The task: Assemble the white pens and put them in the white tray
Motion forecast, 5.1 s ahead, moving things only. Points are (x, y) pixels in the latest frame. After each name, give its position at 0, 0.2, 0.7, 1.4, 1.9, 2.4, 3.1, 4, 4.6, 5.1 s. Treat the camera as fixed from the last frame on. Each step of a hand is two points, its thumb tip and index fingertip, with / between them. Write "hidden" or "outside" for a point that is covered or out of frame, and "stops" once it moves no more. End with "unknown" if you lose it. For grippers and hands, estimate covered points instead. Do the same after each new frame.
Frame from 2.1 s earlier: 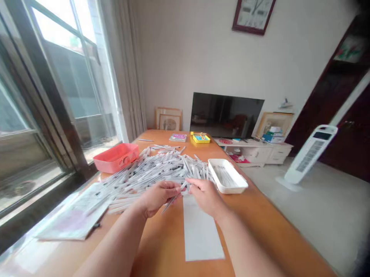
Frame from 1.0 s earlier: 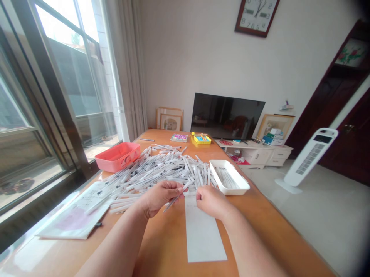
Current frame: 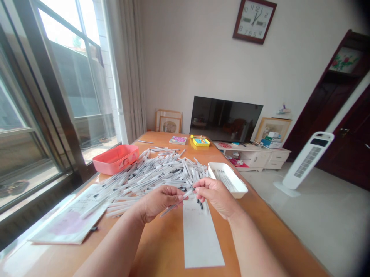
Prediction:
white pen: (175, 204) (176, 204) (176, 204) (177, 204) (180, 202) (180, 200) stops
right hand: (198, 190)/(195, 189) (197, 191)/(194, 189) (196, 191)/(194, 190) (196, 193)/(194, 193) (192, 188)/(199, 198) (193, 186)/(195, 197) (192, 188)/(197, 197) (192, 186)/(200, 195) stops

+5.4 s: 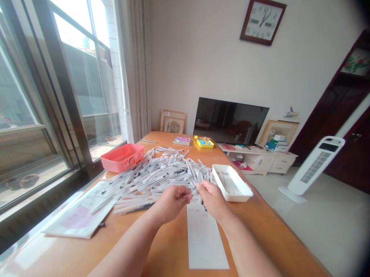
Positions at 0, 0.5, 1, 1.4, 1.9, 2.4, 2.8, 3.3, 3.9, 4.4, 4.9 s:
white pen: (185, 197) (169, 187) (169, 188) (167, 187) (173, 185) (179, 187) (183, 187) (184, 186) (184, 185) (192, 184) (219, 184)
left hand: (194, 196)/(191, 202) (177, 175)/(176, 180) (174, 175)/(173, 179) (169, 172)/(168, 176) (168, 171)/(164, 176) (172, 173)/(168, 178) (175, 174)/(169, 179) (178, 175)/(173, 179) (179, 176)/(173, 181) (178, 175)/(174, 178) (174, 174)/(171, 174)
right hand: (198, 183)/(201, 194) (198, 199)/(195, 199) (198, 200)/(196, 201) (200, 199)/(200, 199) (189, 198)/(188, 199) (187, 196)/(186, 196) (189, 193)/(188, 193) (192, 191)/(189, 192) (192, 190)/(189, 191) (196, 188)/(195, 188) (221, 175)/(220, 178)

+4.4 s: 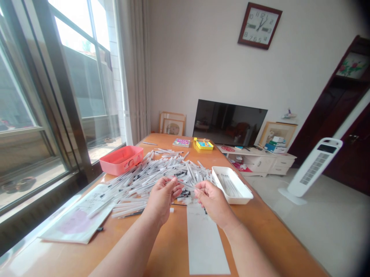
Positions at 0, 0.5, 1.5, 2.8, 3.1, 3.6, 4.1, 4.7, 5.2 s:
white pen: (192, 187) (220, 186) hidden hidden hidden hidden hidden hidden hidden
white pen: hidden hidden hidden hidden hidden hidden (162, 183) (167, 184) (176, 185)
thin black ink refill: (179, 205) (179, 205) (179, 205) (179, 205) (176, 206) (176, 205) (181, 193) (189, 184) (190, 186)
left hand: (178, 178)/(174, 181) (174, 177)/(171, 177) (169, 177)/(167, 177) (160, 188)/(163, 185) (162, 190)/(164, 189) (162, 189)/(163, 191) (168, 181)/(168, 177) (173, 179)/(172, 177) (187, 186)/(185, 184)
right hand: (196, 190)/(196, 191) (221, 178)/(220, 180) (234, 190)/(234, 190) (189, 206)/(185, 206) (185, 207)/(181, 208) (186, 205)/(185, 208) (193, 196)/(191, 198) (199, 186)/(197, 180) (191, 189)/(188, 189)

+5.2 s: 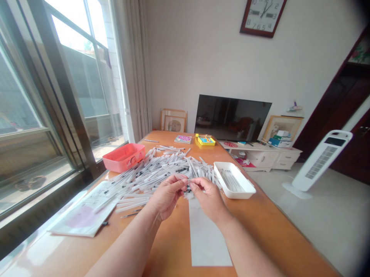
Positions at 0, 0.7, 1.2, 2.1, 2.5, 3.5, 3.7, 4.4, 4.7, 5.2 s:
thin black ink refill: (188, 181) (197, 176) (196, 178) (196, 179) (193, 179) hidden hidden hidden hidden hidden
left hand: (187, 181)/(186, 180) (177, 177)/(177, 176) (180, 178)/(180, 178) (184, 180)/(182, 178) (184, 181)/(183, 179) (184, 181)/(184, 180) (183, 180)/(183, 179) (184, 180)/(184, 179) stops
right hand: (192, 184)/(189, 184) (212, 173)/(206, 172) (210, 174)/(203, 174) (213, 174)/(205, 170) (204, 177)/(196, 173) (209, 188)/(208, 187) (211, 195)/(210, 195) (202, 195)/(201, 193) (201, 183)/(201, 182) (198, 185)/(198, 184)

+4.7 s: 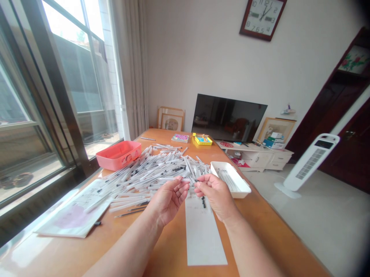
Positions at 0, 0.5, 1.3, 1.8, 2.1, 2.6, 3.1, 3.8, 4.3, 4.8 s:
white pen: (176, 181) (179, 182) (181, 183) (181, 183) (182, 183) (182, 182) (182, 182) (181, 181) (183, 180) (185, 179)
right hand: (198, 183)/(198, 181) (195, 184)/(195, 184) (194, 184)/(194, 185) (194, 184)/(193, 186) (197, 182)/(197, 190) (198, 179)/(197, 187) (199, 178)/(197, 189) (195, 182)/(196, 189) (198, 179)/(197, 189) (201, 178)/(202, 187)

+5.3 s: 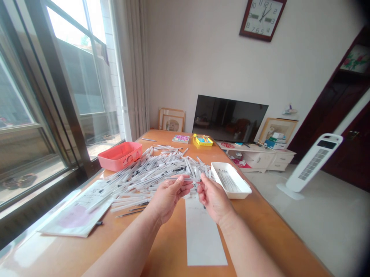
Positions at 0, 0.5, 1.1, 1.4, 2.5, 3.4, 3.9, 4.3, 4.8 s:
white pen: (188, 180) (205, 173) (204, 173) (204, 173) (193, 179) (183, 184) (182, 184) (182, 184) (198, 177)
left hand: (185, 176)/(190, 177) (188, 195)/(191, 196) (184, 200)/(188, 198) (187, 201)/(188, 201) (172, 176)/(171, 175) (175, 175)/(173, 176) (175, 175)/(173, 176) (176, 175)/(174, 176) (183, 182)/(180, 181)
right hand: (202, 175)/(200, 184) (216, 173)/(216, 180) (218, 173)/(219, 181) (217, 173)/(218, 181) (207, 181)/(207, 182) (189, 189)/(187, 189) (188, 190)/(186, 190) (187, 190)/(185, 190) (196, 180)/(193, 177)

